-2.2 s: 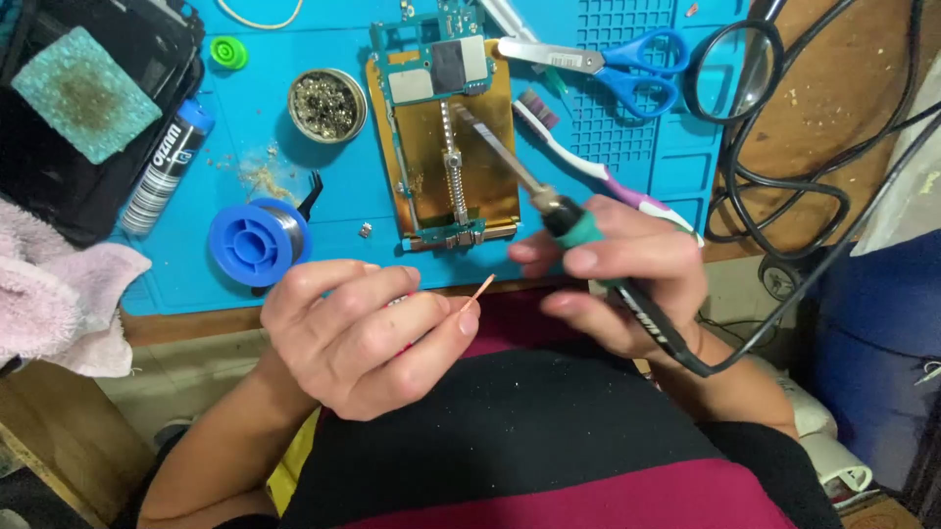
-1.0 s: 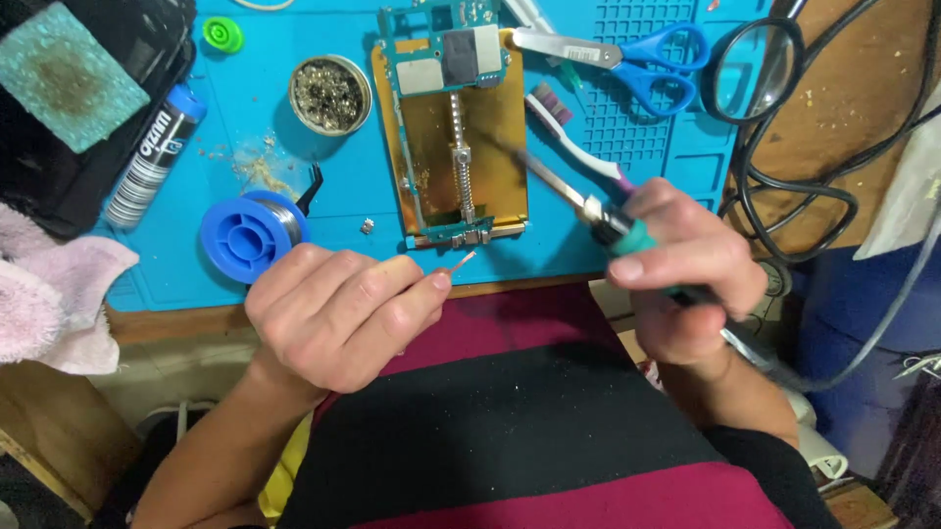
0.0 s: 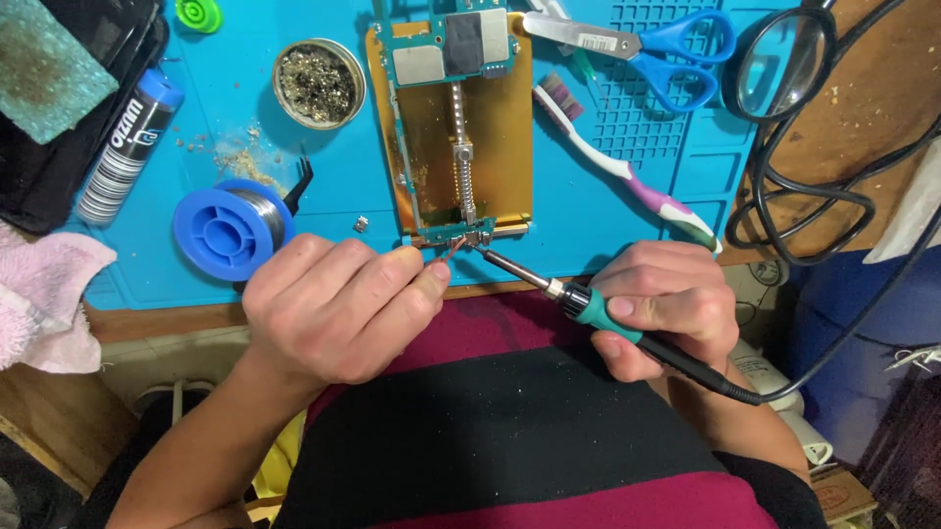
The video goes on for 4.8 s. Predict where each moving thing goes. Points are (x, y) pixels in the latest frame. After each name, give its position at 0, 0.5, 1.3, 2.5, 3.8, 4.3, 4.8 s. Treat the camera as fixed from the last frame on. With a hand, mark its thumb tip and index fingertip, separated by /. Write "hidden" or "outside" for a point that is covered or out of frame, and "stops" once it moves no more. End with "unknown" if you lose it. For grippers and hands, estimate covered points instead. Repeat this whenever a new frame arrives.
right hand: (599, 333)/(629, 308) (590, 329)/(623, 308) (583, 329)/(620, 307) (591, 329)/(625, 308) (581, 326)/(610, 309) stops

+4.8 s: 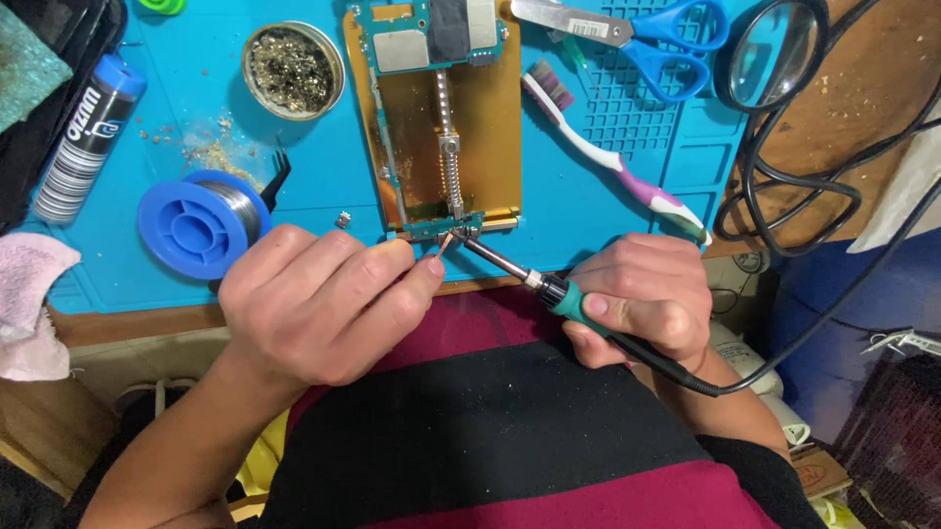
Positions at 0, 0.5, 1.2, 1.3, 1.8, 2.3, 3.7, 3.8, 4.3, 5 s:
left hand: (435, 246)/(419, 275) (437, 247)/(422, 270) (437, 247)/(424, 265) (437, 245)/(419, 267) (436, 244)/(423, 271) (432, 249)/(430, 264) (426, 246)/(426, 265) (428, 240)/(421, 268) (424, 243)/(428, 257) (446, 252)/(430, 262)

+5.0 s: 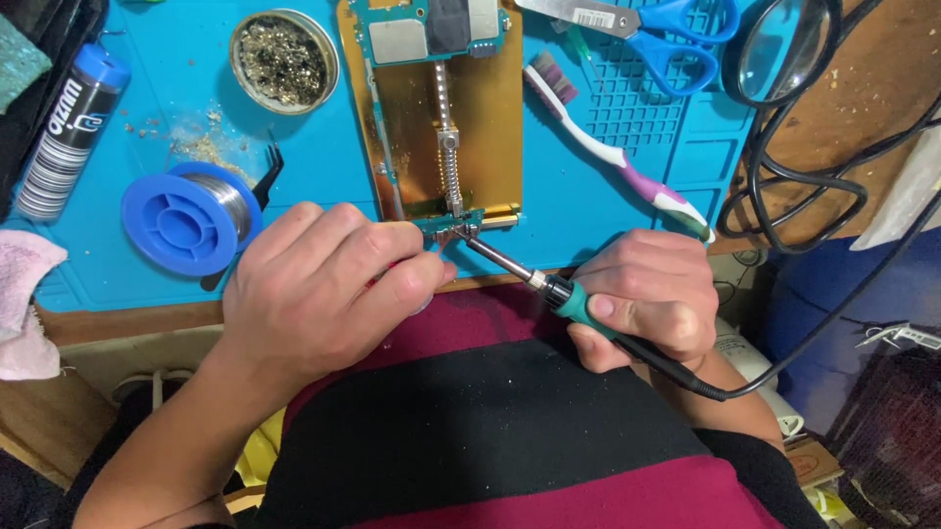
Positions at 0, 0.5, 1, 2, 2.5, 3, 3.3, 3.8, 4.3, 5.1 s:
pink spool of copper desoldering wick: (440, 247) (440, 247) (438, 251) (438, 250) (441, 248) (439, 249) (440, 248) (440, 245) (385, 274) (382, 272)
left hand: (448, 251)/(431, 260) (451, 253)/(419, 260) (446, 255)/(415, 265) (455, 262)/(420, 263) (454, 258)/(419, 261) (449, 259)/(426, 259) (453, 261)/(426, 260) (449, 255)/(425, 253) (423, 240)/(433, 258) (426, 243)/(432, 257)
right hand: (577, 328)/(608, 308) (579, 327)/(609, 311) (585, 332)/(611, 308) (579, 325)/(609, 309) (578, 323)/(608, 307) (578, 325)/(608, 309) (576, 325)/(607, 309) (580, 323)/(613, 308) (595, 328)/(626, 302) (579, 324)/(614, 303)

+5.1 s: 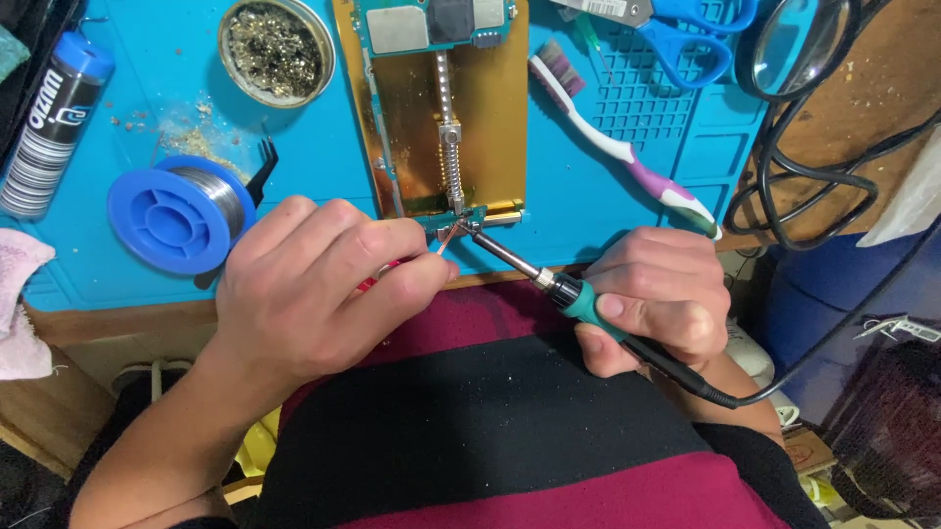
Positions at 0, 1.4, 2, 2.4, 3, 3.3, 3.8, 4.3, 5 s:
soldering iron with green and black handle: (581, 301) (583, 302) (598, 311) (587, 301) (579, 302) (576, 301) (579, 300) (584, 300) (587, 304)
pink spool of copper desoldering wick: (381, 273) (379, 273) (365, 280) (363, 280) (363, 280) (360, 281) (359, 280) (362, 278) (368, 276)
left hand: (427, 243)/(434, 257) (423, 240)/(433, 256) (406, 241)/(426, 258) (408, 240)/(422, 258) (408, 236)/(422, 259) (410, 240)/(422, 257) (417, 246)/(423, 256) (413, 242)/(427, 255) (410, 239)/(425, 257)
right hand: (585, 327)/(621, 305) (589, 327)/(623, 308) (605, 337)/(623, 308) (591, 326)/(619, 301) (586, 326)/(612, 302) (582, 325)/(610, 304) (584, 324)/(617, 307) (592, 329)/(618, 309) (595, 330)/(621, 311)

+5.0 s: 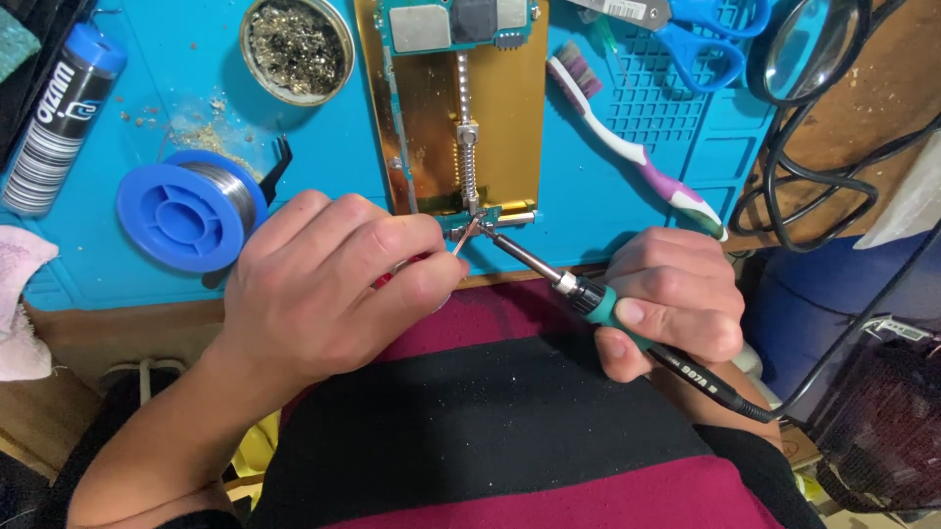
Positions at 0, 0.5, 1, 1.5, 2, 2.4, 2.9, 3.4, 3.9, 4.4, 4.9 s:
soldering iron with green and black handle: (601, 306) (601, 303) (600, 304) (613, 310) (634, 309) (623, 324) (607, 319) (605, 320) (601, 321) (713, 331) (857, 155)
pink spool of copper desoldering wick: (387, 278) (391, 278) (394, 276) (397, 273) (405, 291) (408, 293) (405, 293) (406, 289) (404, 291) (396, 312) (390, 395)
left hand: (430, 241)/(443, 258) (433, 241)/(444, 259) (436, 244)/(443, 261) (445, 248)/(451, 262) (461, 265)/(463, 266) (466, 264)/(467, 266) (465, 258)/(464, 266) (464, 257)/(461, 268) (458, 258)/(459, 270) (460, 303)/(469, 295) (454, 401)/(404, 361)
right hand: (610, 331)/(636, 312) (604, 326)/(631, 313) (606, 328)/(634, 318) (625, 335)/(656, 320) (648, 339)/(689, 319) (632, 355)/(666, 338) (612, 347)/(646, 335) (608, 351)/(642, 339) (604, 350)/(640, 341) (719, 393)/(747, 359) (767, 128)/(741, 144)

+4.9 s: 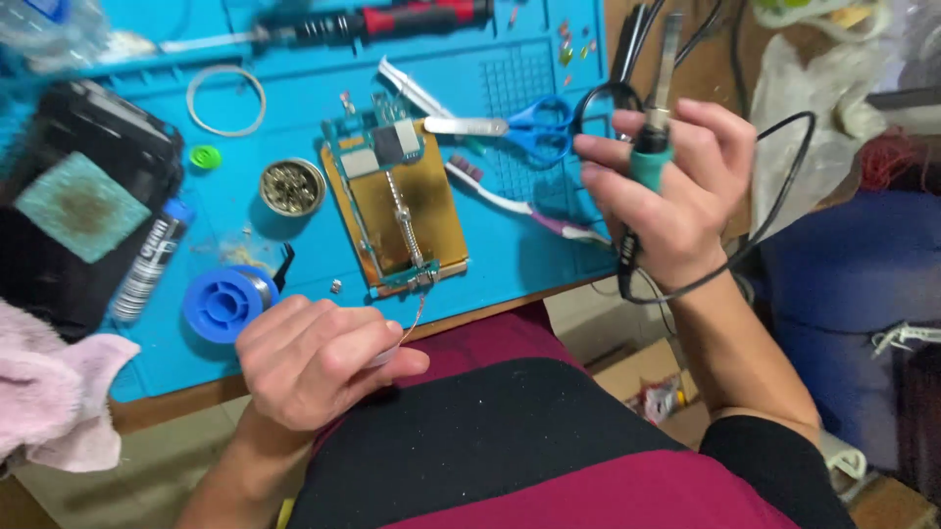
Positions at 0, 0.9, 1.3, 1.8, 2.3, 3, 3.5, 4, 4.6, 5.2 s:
soldering iron with green and black handle: (648, 168) (700, 208) (651, 235) (644, 235) (643, 234) (640, 231) (710, 160) (593, 220) (542, 212) (552, 220)
pink spool of copper desoldering wick: (382, 354) (428, 373) (453, 381) (459, 372) (460, 369) (462, 366) (449, 361) (483, 366) (477, 379) (488, 374)
blue-handled scissors: (507, 128) (601, 277) (564, 304) (562, 307) (560, 304) (556, 299) (594, 177) (560, 135) stops
left hand: (429, 361)/(390, 327) (426, 320)/(450, 329) (456, 314)/(478, 335) (462, 306)/(486, 328) (456, 303)/(484, 328) (458, 304)/(486, 323) (471, 333)/(466, 314) (481, 315)/(506, 329) (461, 357)/(463, 362) (468, 358)/(476, 355)
right hand: (596, 161)/(586, 173) (611, 312)/(654, 261) (598, 345)/(626, 296) (596, 351)/(623, 293) (596, 347)/(615, 294) (591, 344)/(616, 290) (607, 216)/(653, 191) (532, 328)/(576, 280) (488, 303)/(534, 261) (500, 303)/(528, 265)

